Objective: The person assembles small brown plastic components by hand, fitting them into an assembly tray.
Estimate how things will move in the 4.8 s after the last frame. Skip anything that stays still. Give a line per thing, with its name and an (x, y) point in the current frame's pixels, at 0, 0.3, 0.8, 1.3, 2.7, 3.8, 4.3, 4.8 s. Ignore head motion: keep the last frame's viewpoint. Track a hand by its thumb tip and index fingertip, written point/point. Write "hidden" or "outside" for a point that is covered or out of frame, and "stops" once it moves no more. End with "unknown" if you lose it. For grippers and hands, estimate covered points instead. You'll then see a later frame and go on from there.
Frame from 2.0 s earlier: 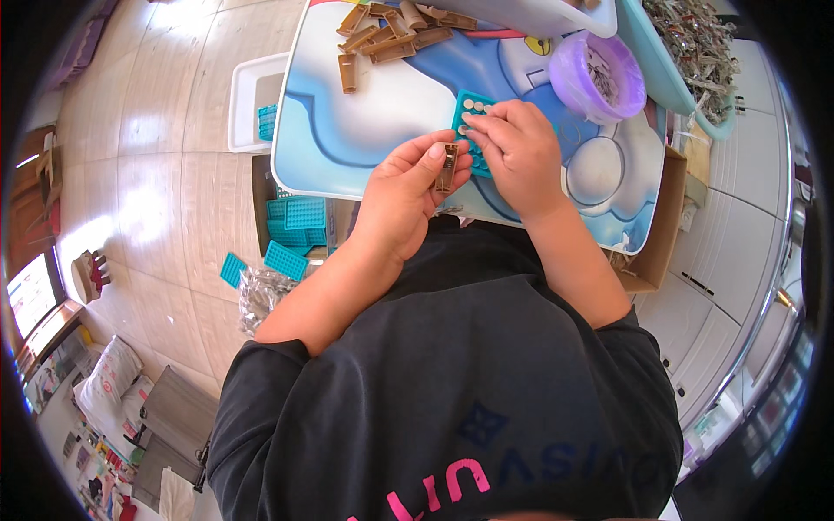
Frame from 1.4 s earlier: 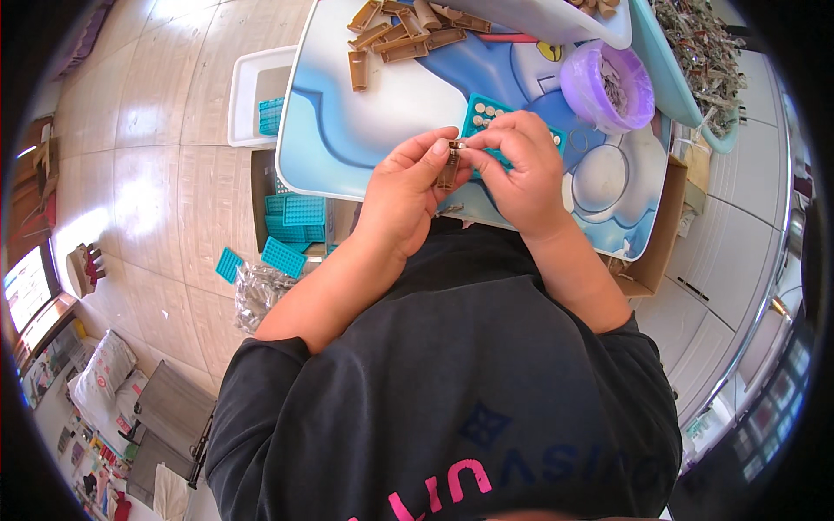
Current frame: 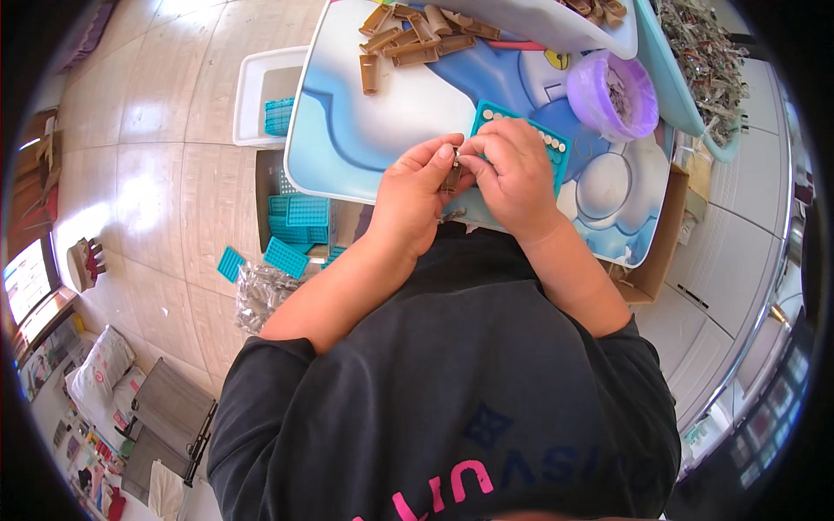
brown plastic casing half with LED wire: (452, 173) (445, 166) (434, 161) (488, 199) (511, 212) (554, 220) (538, 202) (514, 195)
brown plastic cover half: (416, 56) (416, 56) (417, 63) (582, 199) (519, 213) (562, 220) (544, 201) (519, 196)
left hand: (447, 144)/(461, 138) (438, 139)/(454, 136) (429, 131)/(445, 130) (490, 169)/(507, 171) (521, 178)/(537, 173) (540, 230)/(547, 208) (535, 194)/(541, 184) (518, 174)/(533, 170)
right hand: (467, 156)/(476, 152) (466, 146)/(468, 135) (441, 67)/(446, 64) (597, 190)/(589, 184) (513, 230)/(537, 177) (564, 230)/(565, 204) (546, 210)/(545, 187) (593, 85)/(591, 79)

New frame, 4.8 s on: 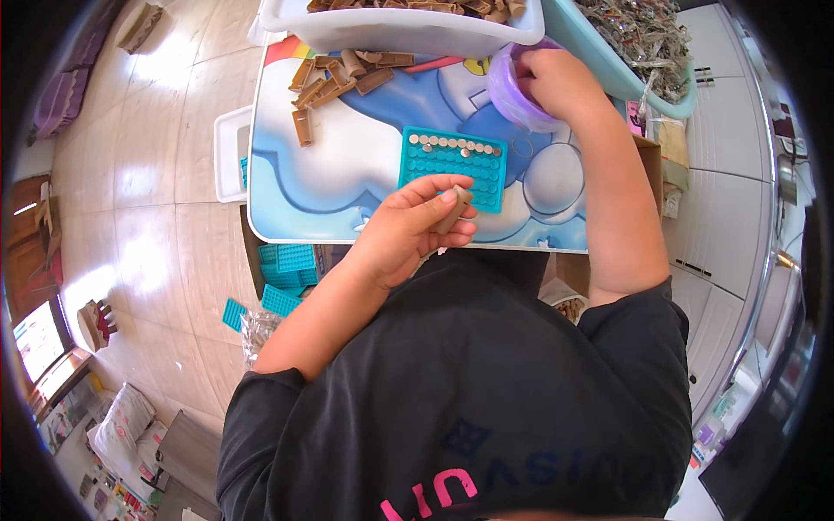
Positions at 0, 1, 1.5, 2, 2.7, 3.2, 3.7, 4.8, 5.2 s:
brown plastic casing half with LED wire: (451, 211) (449, 205) (457, 210) (460, 227) (466, 215) (477, 246) (661, 227) hidden hidden
brown plastic cover half: (452, 211) (449, 205) (457, 210) (460, 227) (466, 215) (477, 246) (661, 227) hidden hidden
small clear plastic pull tab: hidden (475, 186) (472, 206) (476, 207) (481, 209) hidden hidden hidden hidden
left hand: (448, 190)/(467, 182) (436, 183)/(461, 176) (449, 187)/(474, 187) (463, 200)/(483, 201) (458, 191)/(479, 190) (477, 212)/(485, 206) (345, 140)/(356, 133) (346, 169)/(349, 160) (349, 169)/(352, 161)
right hand: (522, 81)/(520, 75) (489, 191)/(489, 178) (486, 213)/(485, 203) (477, 213)/(494, 206) (488, 209)/(495, 204) (509, 233)/(506, 222) (675, 240)/(667, 233) outside outside

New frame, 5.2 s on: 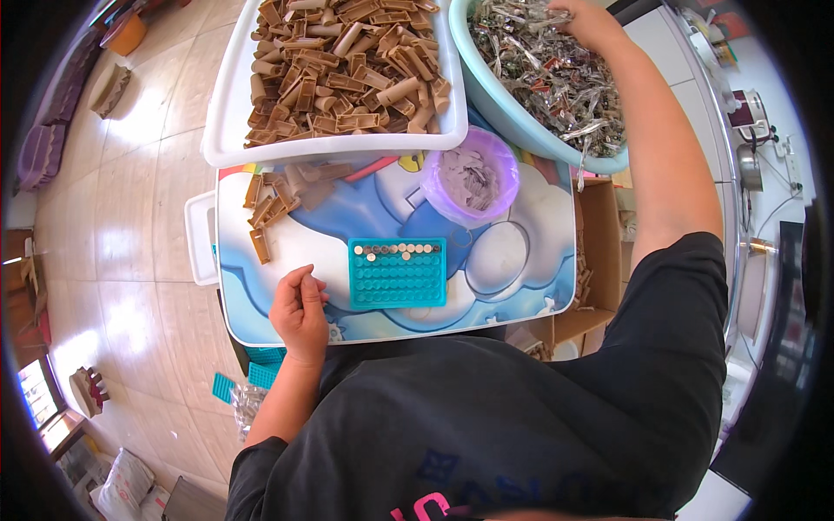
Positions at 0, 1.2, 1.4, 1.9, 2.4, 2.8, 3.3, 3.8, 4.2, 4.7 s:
bunch of LED wire strings: (547, 21) (751, 127) (666, 215) (548, 230) (549, 228) (544, 229) (525, 228) stops
single LED wire string with switch: hidden hidden hidden hidden hidden hidden (600, 251) (518, 283) (489, 301) (432, 290)
brown plastic casing half: hidden hidden hidden hidden hidden hidden hidden (389, 336) (442, 385) (435, 380)
left hand: (308, 277)/(311, 268) (308, 266)/(312, 255) (313, 263)/(317, 253) (289, 208)/(281, 186) (311, 185)/(296, 167) (290, 194)/(289, 184) (328, 173)/(320, 154) (356, 331)/(376, 318) (436, 374)/(432, 379) (438, 351)/(443, 341)
right hand: (559, 27)/(557, 20) (761, 124)/(755, 104) (684, 210)/(682, 193) (570, 222)/(564, 210) (592, 212)/(584, 202) (582, 219)/(577, 212) (605, 230)/(608, 216) (531, 273)/(525, 262) (494, 305)/(483, 292) (468, 315)/(437, 295)

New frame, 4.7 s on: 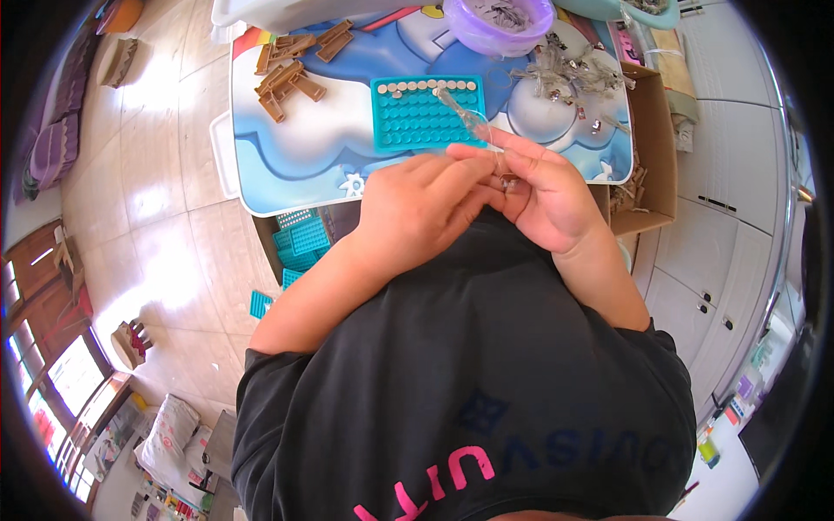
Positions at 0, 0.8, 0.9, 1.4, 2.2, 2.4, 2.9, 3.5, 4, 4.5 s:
single LED wire string with switch: (469, 120) (474, 209) (473, 209) (475, 221) (496, 228) (489, 220) (474, 205) (468, 209) (458, 205) (436, 201)
brown plastic casing half: (478, 235) (461, 215) (461, 216) (452, 210) (437, 183) (444, 166) (446, 166) (451, 174) (435, 167) (422, 152)
left hand: (480, 190)/(486, 171) (467, 174)/(474, 202) (467, 176)/(473, 200) (465, 177)/(474, 188) (436, 153)/(447, 172) (427, 145)/(441, 154) (429, 153)/(449, 139) (440, 159)/(455, 138) (422, 145)/(443, 133) (403, 133)/(415, 122)
right hand: (514, 145)/(476, 131) (487, 188)/(480, 169) (485, 184)/(480, 166) (481, 170)/(476, 162) (490, 180)/(485, 180) (485, 174)/(477, 175) (473, 160)/(476, 156) (465, 153)/(467, 145) (459, 164)/(466, 147) (448, 190)/(450, 173)

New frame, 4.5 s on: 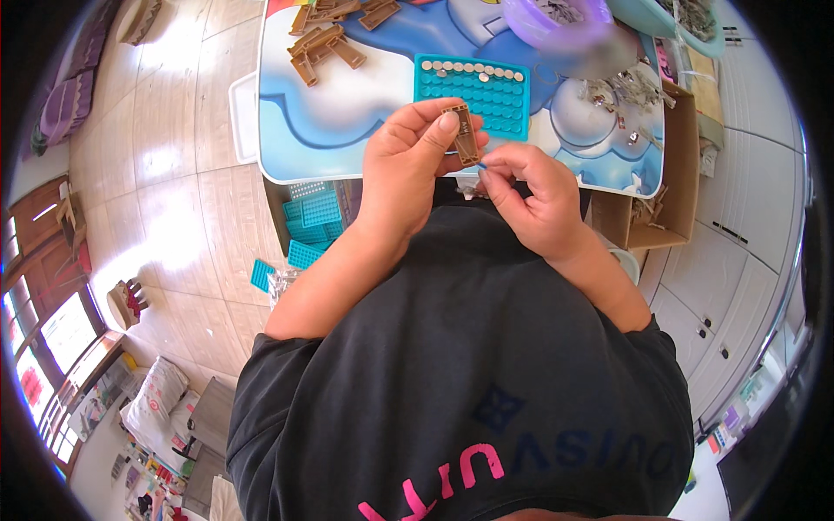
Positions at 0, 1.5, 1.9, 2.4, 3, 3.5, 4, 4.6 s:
single LED wire string with switch: (472, 188) (459, 193) (451, 198) (452, 189) (440, 181) stops
brown plastic casing half: (463, 134) (460, 138) (447, 147) (443, 140) (431, 133) stops
silver button battery: hidden hidden (481, 77) (484, 82) (453, 92) (423, 103) (420, 107) hidden
silver button battery: hidden hidden (425, 66) (425, 66) (425, 66) (425, 66) (428, 68) (421, 107)
left hand: (447, 112)/(459, 103) (444, 116)/(455, 112) (432, 124)/(446, 116) (430, 118)/(446, 113) (417, 116)/(433, 107) (414, 110)/(431, 104) stops
right hand: (485, 177)/(491, 160) (469, 176)/(464, 149) (464, 161)/(458, 146) (494, 86)/(496, 79) (451, 101)/(454, 89) (441, 106)/(446, 94) (443, 71)/(442, 60) (437, 109)/(440, 100)

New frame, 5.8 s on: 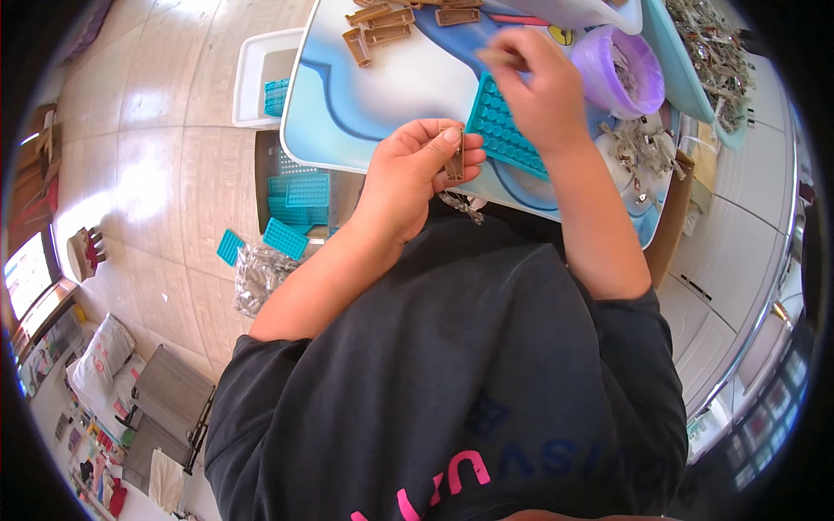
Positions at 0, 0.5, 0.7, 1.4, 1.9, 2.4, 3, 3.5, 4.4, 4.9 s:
single LED wire string with switch: (464, 206) (499, 223) (499, 226) (502, 229) (504, 232) (530, 224) (510, 223) (505, 218) (523, 229) (519, 233)
brown plastic casing half: (453, 154) (500, 169) (503, 175) (514, 182) (523, 179) (555, 185) (534, 166) (516, 165) (522, 180) (520, 183)
brown plastic cover half: (498, 57) (569, 166) (569, 166) (524, 184) (525, 175) (554, 181) (534, 165) (515, 165) (519, 179) (517, 182)
left hand: (451, 126)/(459, 129) (505, 143)/(513, 138) (509, 146)/(515, 142) (513, 145)/(533, 157) (532, 191)/(533, 156) (540, 198)/(541, 178) (530, 166)/(543, 140) (517, 150)/(529, 142) (521, 156)/(538, 155) (519, 159)/(534, 155)
right hand: (490, 60)/(495, 47) (578, 187)/(583, 164) (572, 186)/(590, 152) (513, 213)/(543, 150) (517, 212)/(543, 151) (575, 195)/(570, 167) (644, 79)/(640, 68) (614, 58)/(608, 53) (560, 187)/(561, 175) (549, 193)/(560, 183)

